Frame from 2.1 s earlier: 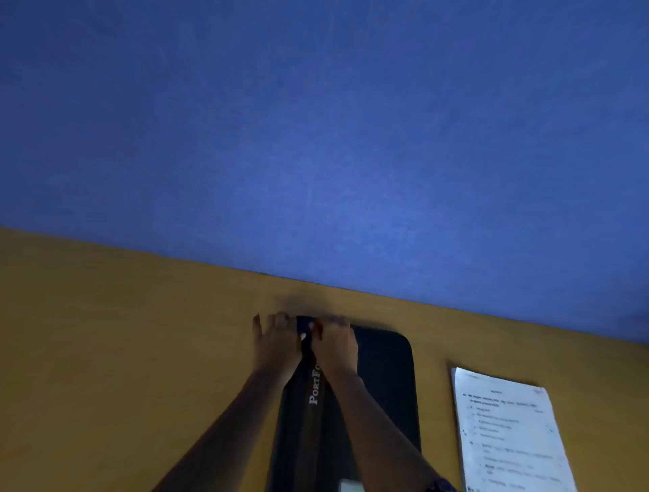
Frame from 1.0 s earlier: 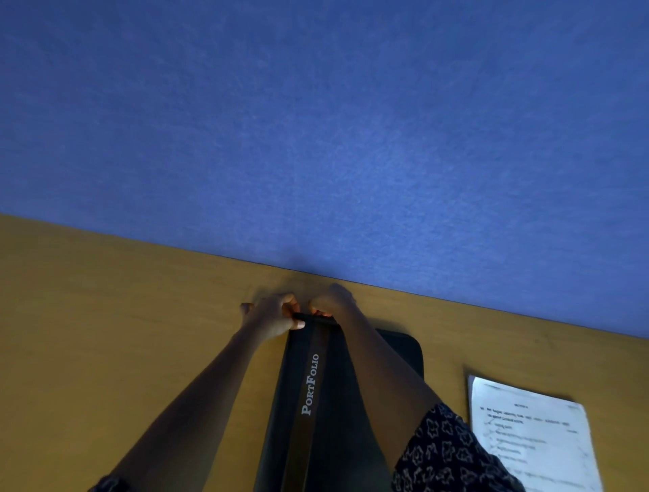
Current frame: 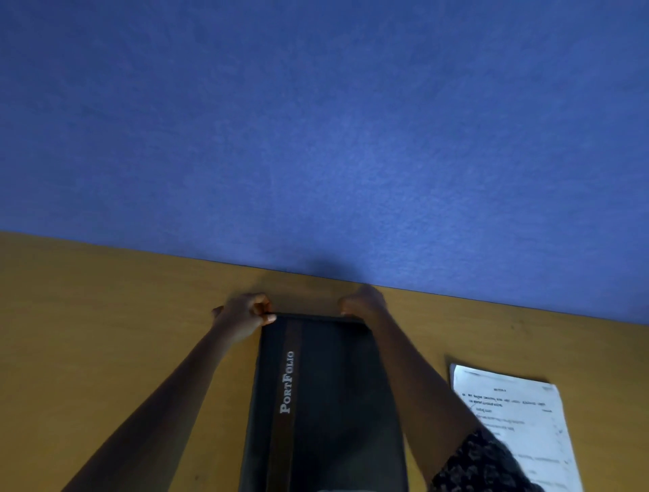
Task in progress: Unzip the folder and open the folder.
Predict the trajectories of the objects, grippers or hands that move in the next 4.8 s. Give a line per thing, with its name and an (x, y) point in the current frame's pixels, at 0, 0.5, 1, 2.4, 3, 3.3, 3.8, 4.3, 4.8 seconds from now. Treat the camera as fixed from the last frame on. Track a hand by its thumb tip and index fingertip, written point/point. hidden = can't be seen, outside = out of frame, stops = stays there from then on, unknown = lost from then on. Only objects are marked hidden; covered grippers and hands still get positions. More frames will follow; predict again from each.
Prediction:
black zippered portfolio folder: (327, 411) (324, 416) (325, 413) (324, 438) (318, 450) (317, 457) (313, 467) stops
left hand: (269, 316)/(263, 310) (294, 309)/(291, 301) (372, 320)/(368, 315) (400, 471)/(403, 472) outside outside outside outside outside
right hand: (350, 309)/(355, 311) (396, 337)/(394, 336) (398, 340)/(395, 339) outside outside outside outside outside outside

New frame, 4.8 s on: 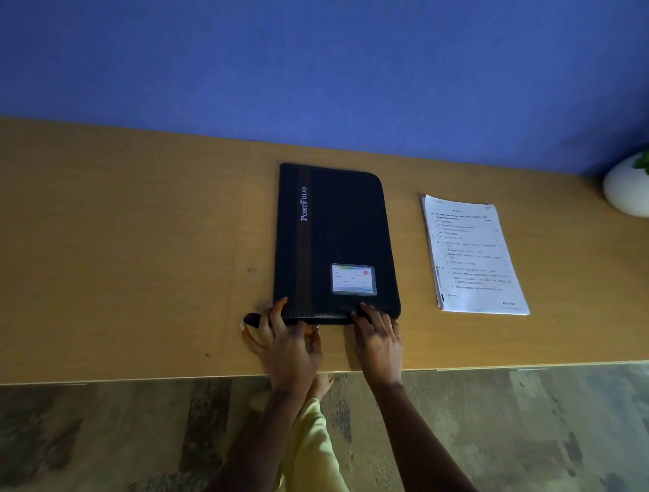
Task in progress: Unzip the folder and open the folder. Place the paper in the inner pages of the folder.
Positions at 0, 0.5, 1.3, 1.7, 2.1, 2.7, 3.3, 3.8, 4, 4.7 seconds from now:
black zippered portfolio folder: (335, 241) (336, 241) (333, 242) (335, 242) (325, 231) (290, 233) (267, 241) (267, 245) (269, 247) (253, 255)
left hand: (314, 337)/(308, 334) (249, 343)/(241, 342) (289, 301)/(271, 282) (300, 283)/(284, 281) (309, 208)/(300, 244) (214, 193)/(219, 190) (118, 231)/(117, 211) (139, 275)/(125, 242) (157, 262)/(128, 251) (335, 221)/(314, 203)
right hand: (359, 333)/(356, 318) (359, 336)/(357, 323) (385, 294)/(405, 291) (412, 278)/(407, 282) (371, 245)/(367, 244) (257, 259)/(253, 231) (343, 293)/(343, 267) (341, 294)/(342, 267) (340, 295)/(342, 268) (384, 277)/(385, 259)

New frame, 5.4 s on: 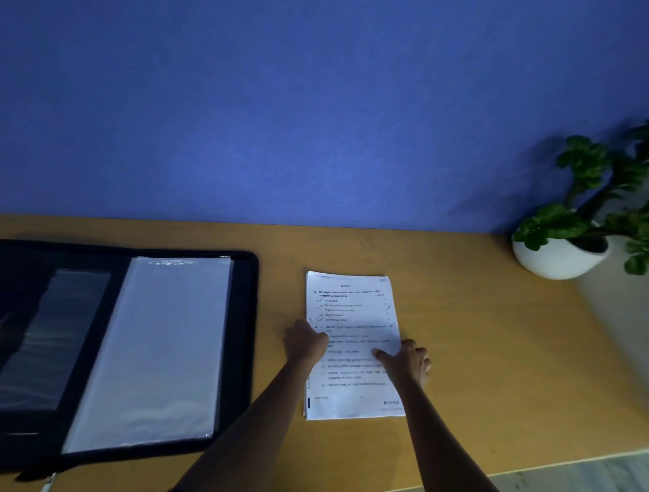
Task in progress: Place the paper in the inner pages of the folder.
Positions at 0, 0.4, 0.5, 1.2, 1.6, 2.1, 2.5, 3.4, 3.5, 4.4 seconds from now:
stack of printed white papers: (353, 343) (355, 345) (354, 344) (382, 290) (379, 287) (365, 318) (384, 321) (384, 347) (386, 340) (310, 334)
left hand: (318, 337)/(310, 331) (319, 332)/(302, 327) (316, 327)/(299, 324) (328, 298)/(334, 282) (324, 292)/(331, 281) (327, 337)/(331, 338) (326, 329)/(324, 327) (300, 319)/(316, 325) (306, 314)/(315, 316) (241, 321)/(242, 324)
right hand: (375, 353)/(407, 350) (384, 350)/(392, 348) (386, 351)/(389, 346) (410, 319)/(413, 303) (407, 321)/(405, 312) (419, 345)/(405, 334) (423, 357)/(415, 348) (444, 362)/(433, 344) (441, 359)/(432, 344) (364, 334)/(357, 331)

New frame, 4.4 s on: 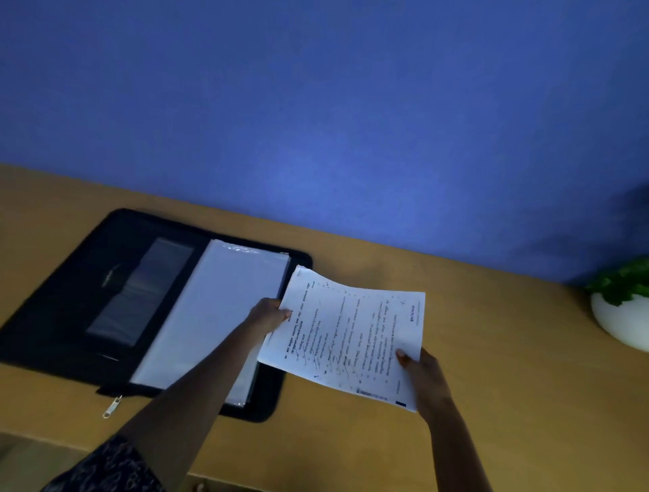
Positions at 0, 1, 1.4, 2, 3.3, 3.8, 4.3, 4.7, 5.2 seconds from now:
stack of printed white papers: (348, 337) (394, 326) (367, 333) (321, 362) (342, 381) (338, 380) (340, 375) (339, 365) (313, 372)
left hand: (288, 310)/(288, 315) (291, 344)/(278, 315) (250, 403)/(253, 362) (145, 459)/(174, 415) (204, 387)/(201, 389) (191, 379)/(190, 371) (208, 377)/(188, 373) (189, 373)/(188, 363) (190, 388)/(199, 374)
right hand: (400, 351)/(394, 347) (424, 362)/(424, 357) (386, 379)/(389, 371) (335, 410)/(342, 404) (361, 434)/(365, 425) (358, 431)/(362, 423) (363, 424)/(368, 416) (363, 418)/(364, 408) (343, 417)/(339, 409)

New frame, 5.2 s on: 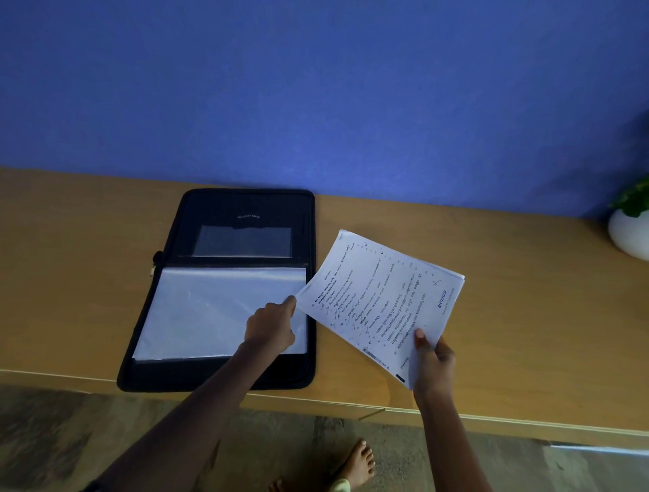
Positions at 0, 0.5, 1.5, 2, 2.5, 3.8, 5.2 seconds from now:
stack of printed white papers: (383, 302) (378, 299) (352, 331) (352, 333) (352, 313) (327, 317) (223, 313)
left hand: (282, 327)/(287, 316) (281, 327)/(281, 323) (303, 351)/(293, 335) (291, 295)/(286, 295) (293, 258)/(293, 265) (295, 339)/(286, 344) (292, 376)/(283, 374)
right hand: (416, 333)/(411, 328) (414, 329)/(409, 323) (395, 357)/(387, 353) (396, 358)/(389, 357) (402, 332)/(394, 331) (374, 334)/(368, 330) (293, 325)/(286, 341)

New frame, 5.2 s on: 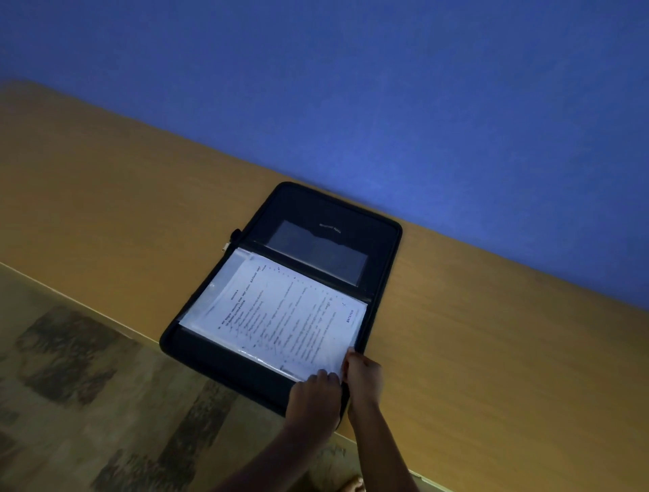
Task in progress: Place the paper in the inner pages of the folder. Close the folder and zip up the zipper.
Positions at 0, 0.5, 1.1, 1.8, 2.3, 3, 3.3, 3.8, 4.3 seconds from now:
black zippered portfolio folder: (296, 284) (296, 284) (301, 283) (343, 306) (345, 292) (343, 291) (342, 288) (396, 299) (408, 311)
stack of printed white papers: (284, 317) (275, 316) (275, 316) (352, 351) (398, 327) (424, 338) (424, 338) (424, 338) hidden
left hand: (336, 408)/(329, 403) (313, 359)/(298, 371) (202, 324)/(185, 321) (303, 402)/(290, 400) (394, 403)/(393, 409) (238, 283)/(216, 286) (226, 262)/(222, 282) (339, 335)/(352, 329) (321, 365)/(327, 353)
right hand: (347, 352)/(338, 367) (343, 375)/(345, 376) (348, 414)/(354, 417) (408, 410)/(408, 408) (432, 418)/(428, 413) (438, 413)/(439, 406) (446, 400)/(444, 391) (452, 343)/(443, 340) (454, 400)/(450, 396)

